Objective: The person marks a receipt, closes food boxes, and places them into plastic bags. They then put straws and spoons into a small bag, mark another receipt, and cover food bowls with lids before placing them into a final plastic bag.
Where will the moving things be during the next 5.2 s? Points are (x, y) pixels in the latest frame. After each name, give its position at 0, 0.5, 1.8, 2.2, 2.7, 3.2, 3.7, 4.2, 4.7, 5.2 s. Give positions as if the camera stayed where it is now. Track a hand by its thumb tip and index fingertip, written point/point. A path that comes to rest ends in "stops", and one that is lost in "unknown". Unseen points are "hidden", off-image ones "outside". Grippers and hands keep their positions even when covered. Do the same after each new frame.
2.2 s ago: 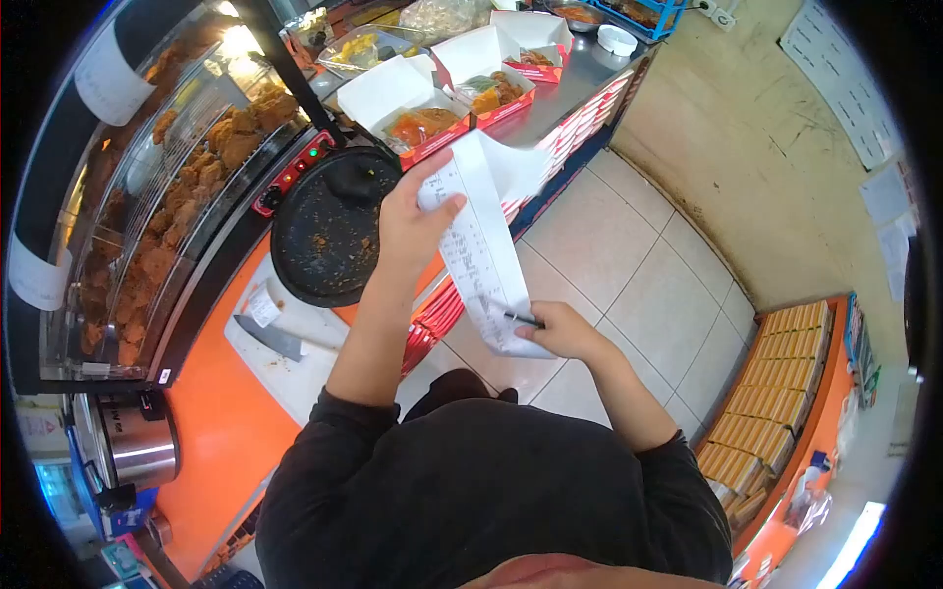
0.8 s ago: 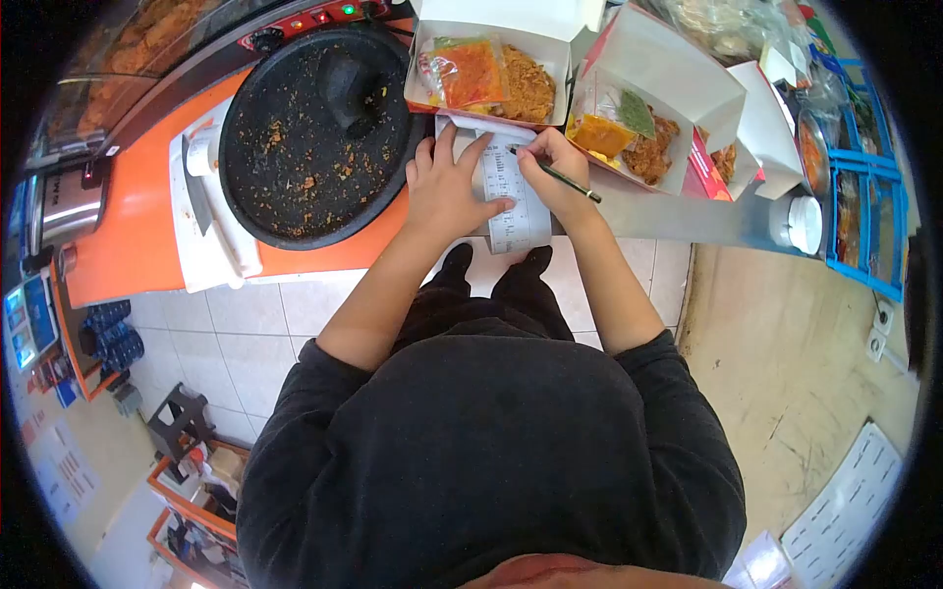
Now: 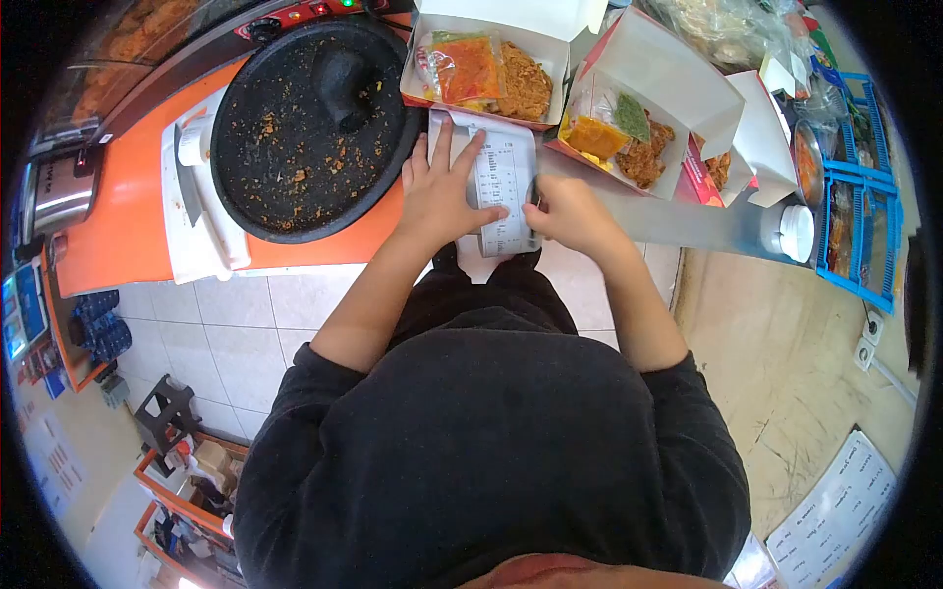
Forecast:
long white paper receipt: (502, 177) (504, 182) hidden (508, 185) (510, 169) (509, 162) (509, 161) (506, 158) (503, 156) (510, 165)
dark green pencil: (533, 206) (546, 193) (559, 205) (544, 226) (553, 200) (561, 205) (555, 206) (571, 216) (543, 223) (539, 199)
right hand: (524, 207)/(535, 200) (512, 170)/(522, 172) (521, 188)/(531, 187) (525, 214)/(525, 196) (517, 178)/(525, 177) (520, 184)/(528, 179) (519, 188)/(529, 190) (530, 214)/(539, 216) (522, 217)/(523, 200) (527, 192)/(520, 177)

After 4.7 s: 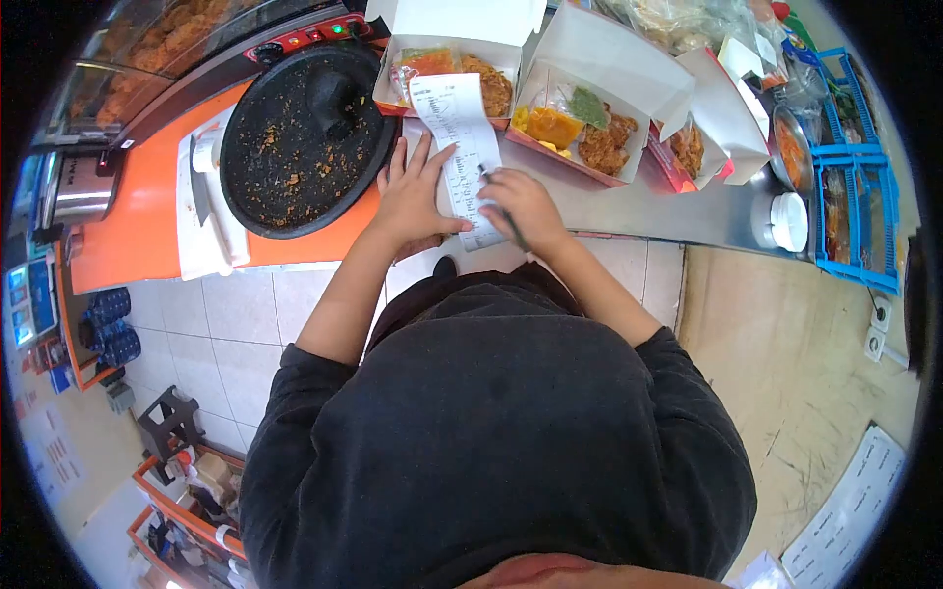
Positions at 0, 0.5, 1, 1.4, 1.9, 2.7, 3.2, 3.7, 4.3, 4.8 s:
long white paper receipt: (466, 153) (482, 161) (482, 154) (480, 149) (490, 139) stops
dark green pencil: (505, 212) (503, 192) (536, 186) (527, 190) (537, 188) (566, 194) (533, 193) (529, 195) (583, 181) (602, 198)
left hand: (465, 229)/(453, 149) (479, 213)/(461, 160) (491, 214)/(471, 155) (496, 222)/(470, 151) (495, 224)/(480, 162) (488, 221)/(481, 157) (487, 218)/(486, 162) unknown
right hand: (486, 208)/(485, 191) (491, 186)/(484, 172) (506, 182)/(519, 182) (499, 192)/(510, 187) (503, 183)/(511, 183) (535, 187)/(537, 190) (518, 188)/(516, 181) (500, 191)/(508, 196) (560, 161)/(543, 170) (587, 167)/(561, 188)

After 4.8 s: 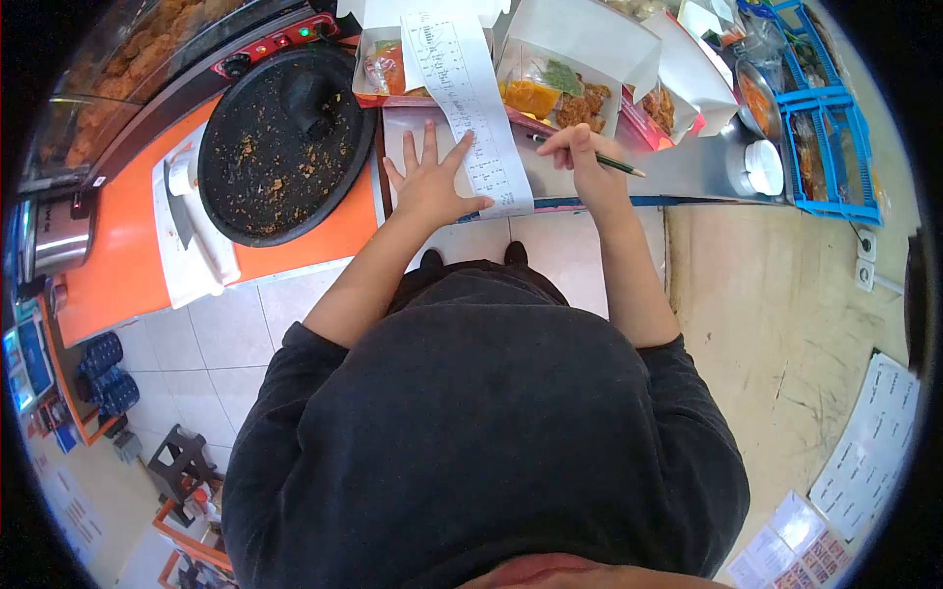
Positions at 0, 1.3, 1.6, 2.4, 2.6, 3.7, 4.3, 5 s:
long white paper receipt: (476, 112) (729, 210) (762, 125) (760, 143) stops
dark green pencil: (592, 156) (718, 184) (711, 120) hidden hidden hidden hidden hidden
red fried chicken box: (666, 103) (665, 87) (645, 84) (685, 143) (694, 142) (697, 141) (682, 137) (682, 137)
red fried chicken box: (563, 88) (563, 88) (563, 88) (563, 88) (563, 88) (563, 88) (584, 76) (570, 82)
left hand: (485, 207)/(469, 137) (634, 157)/(608, 118) (622, 66)/(585, 45) (645, 147)/(619, 111) (631, 128)/(632, 121) (638, 132)/(632, 99) (532, 81)/(525, 63) (542, 81)/(502, 85)
right hand: (576, 128)/(550, 153) (724, 183)/(725, 169) (720, 117)/(720, 100) (742, 142)/(744, 125) (718, 148)/(716, 129) (694, 142)/(681, 111) (640, 42)/(632, 34) (623, 53)/(608, 54)

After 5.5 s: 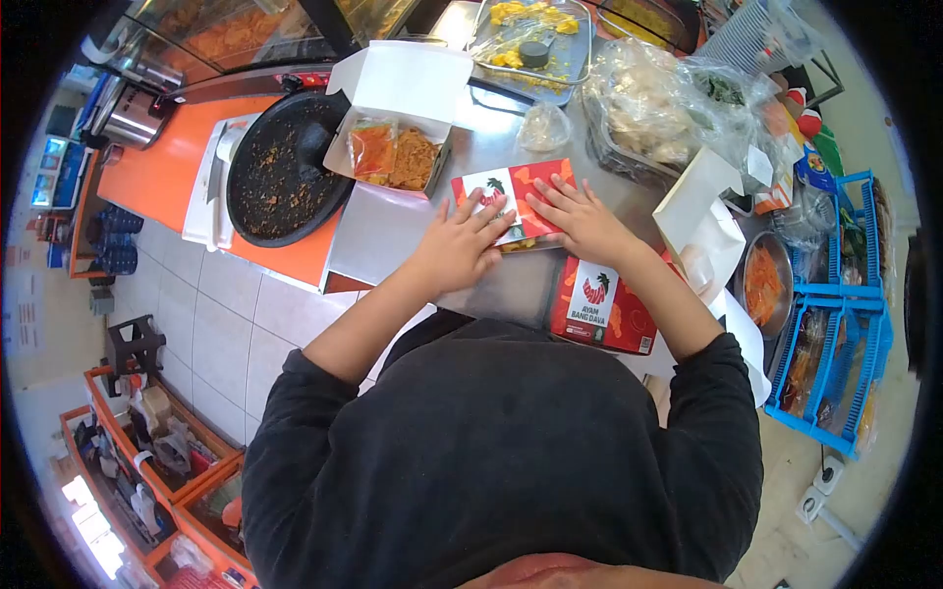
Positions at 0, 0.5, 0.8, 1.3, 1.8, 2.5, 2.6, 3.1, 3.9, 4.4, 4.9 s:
long white paper receipt: (741, 336) (741, 336) (741, 336) (741, 336) (741, 336) (741, 336) (741, 336) (741, 336) (779, 347) (546, 270) (423, 529)
red fried chicken box: (607, 306) (607, 306) (607, 306) (607, 306) (607, 306) (607, 306) (593, 338) (551, 192) (597, 188) (528, 343) (422, 523)
red fried chicken box: (516, 205) (559, 155) (562, 160) (562, 160) (562, 160) (562, 160) (562, 160) (571, 176) (585, 201) (526, 289) (441, 406)
red fried chicken box: (392, 144) (404, 163) (413, 223) (423, 241) (421, 230) (608, 293) (615, 309) (578, 140) (544, 136) (536, 149) (502, 512)
left hand: (493, 253)/(511, 212) (352, 201)/(345, 181) (337, 184)/(337, 169) (345, 227)/(346, 219) (391, 265)/(409, 233) (546, 309)/(554, 256) (567, 316)/(573, 260) (518, 113)/(532, 118) (479, 76)/(507, 98) (474, 112)/(498, 117) (540, 515)/(547, 522)
right hand: (550, 236)/(530, 199) (508, 175)/(530, 141) (469, 156)/(483, 149) (481, 209)/(484, 213) (458, 268)/(433, 230) (662, 300)/(698, 276) (657, 323)/(682, 308) (648, 148)/(628, 147) (809, 373)/(782, 361) (619, 177)/(586, 170) (485, 581)/(507, 548)

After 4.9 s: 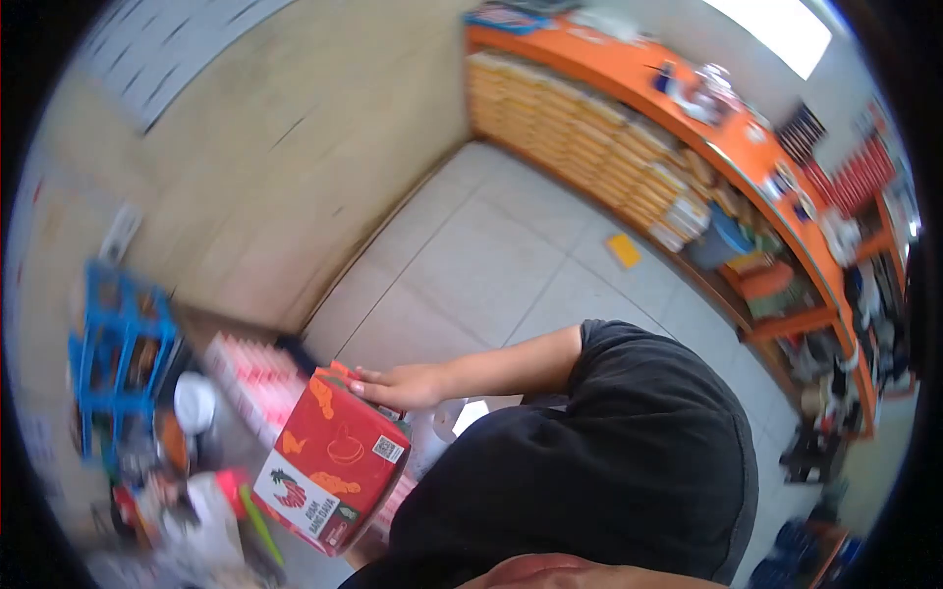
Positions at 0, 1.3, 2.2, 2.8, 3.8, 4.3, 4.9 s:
long white paper receipt: (435, 430) (648, 142) (670, 59) (677, 66) stops
red fried chicken box: (386, 508) hidden (623, 65) stops
red fried chicken box: (333, 462) (639, 78) (625, 41) stops
left hand: (292, 469)/(296, 439) (631, 56)/(634, 65) (600, 37)/(602, 35) (601, 37)/(603, 36) (604, 33)/(602, 32) (611, 18)/(614, 18) (603, 25)/(606, 28)
right hand: (358, 383)/(356, 372) (667, 97)/(653, 112) (666, 41)/(673, 40) (684, 52)/(689, 52) (685, 56)/(689, 54) (686, 67)/(690, 66) (636, 31)/(635, 38)

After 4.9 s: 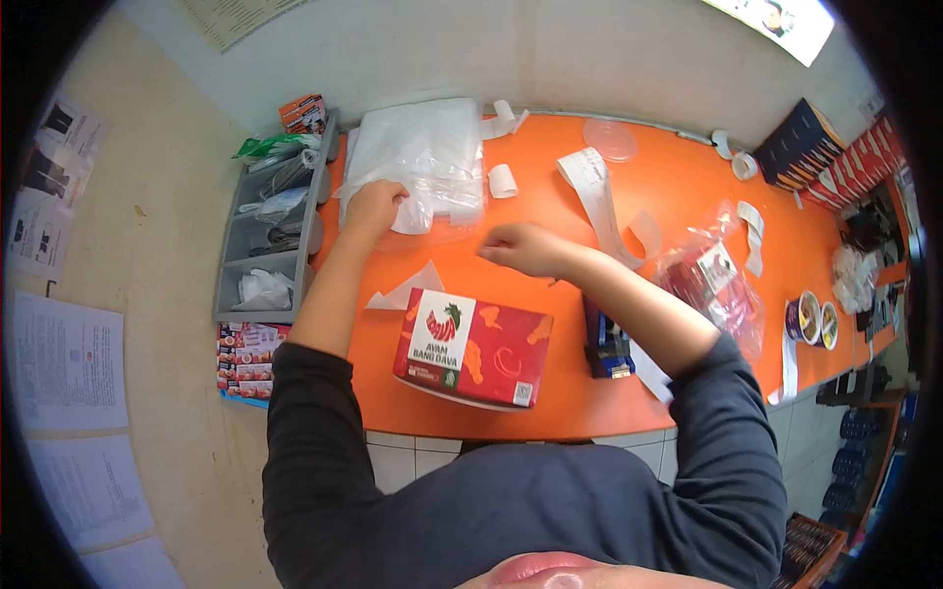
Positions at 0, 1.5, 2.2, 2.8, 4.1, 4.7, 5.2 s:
red fried chicken box: (473, 348) (473, 348) (473, 348) (473, 348) (450, 339) (301, 517) (405, 481)
clear plastic bag: (405, 203) (808, 382) (759, 374) (617, 512) outside outside (308, 561)
left hand: (396, 199)/(405, 195) (763, 294)/(825, 227) (715, 437)/(713, 440) (490, 563)/(460, 553) outside/(355, 585) outside (259, 540)/(258, 487)
right hand: (482, 254)/(487, 253) (879, 370)/(890, 358) (782, 365)/(775, 368) (741, 449)/(752, 442) (462, 391)/(422, 318) (444, 564)/(346, 536) (391, 499)/(346, 458)

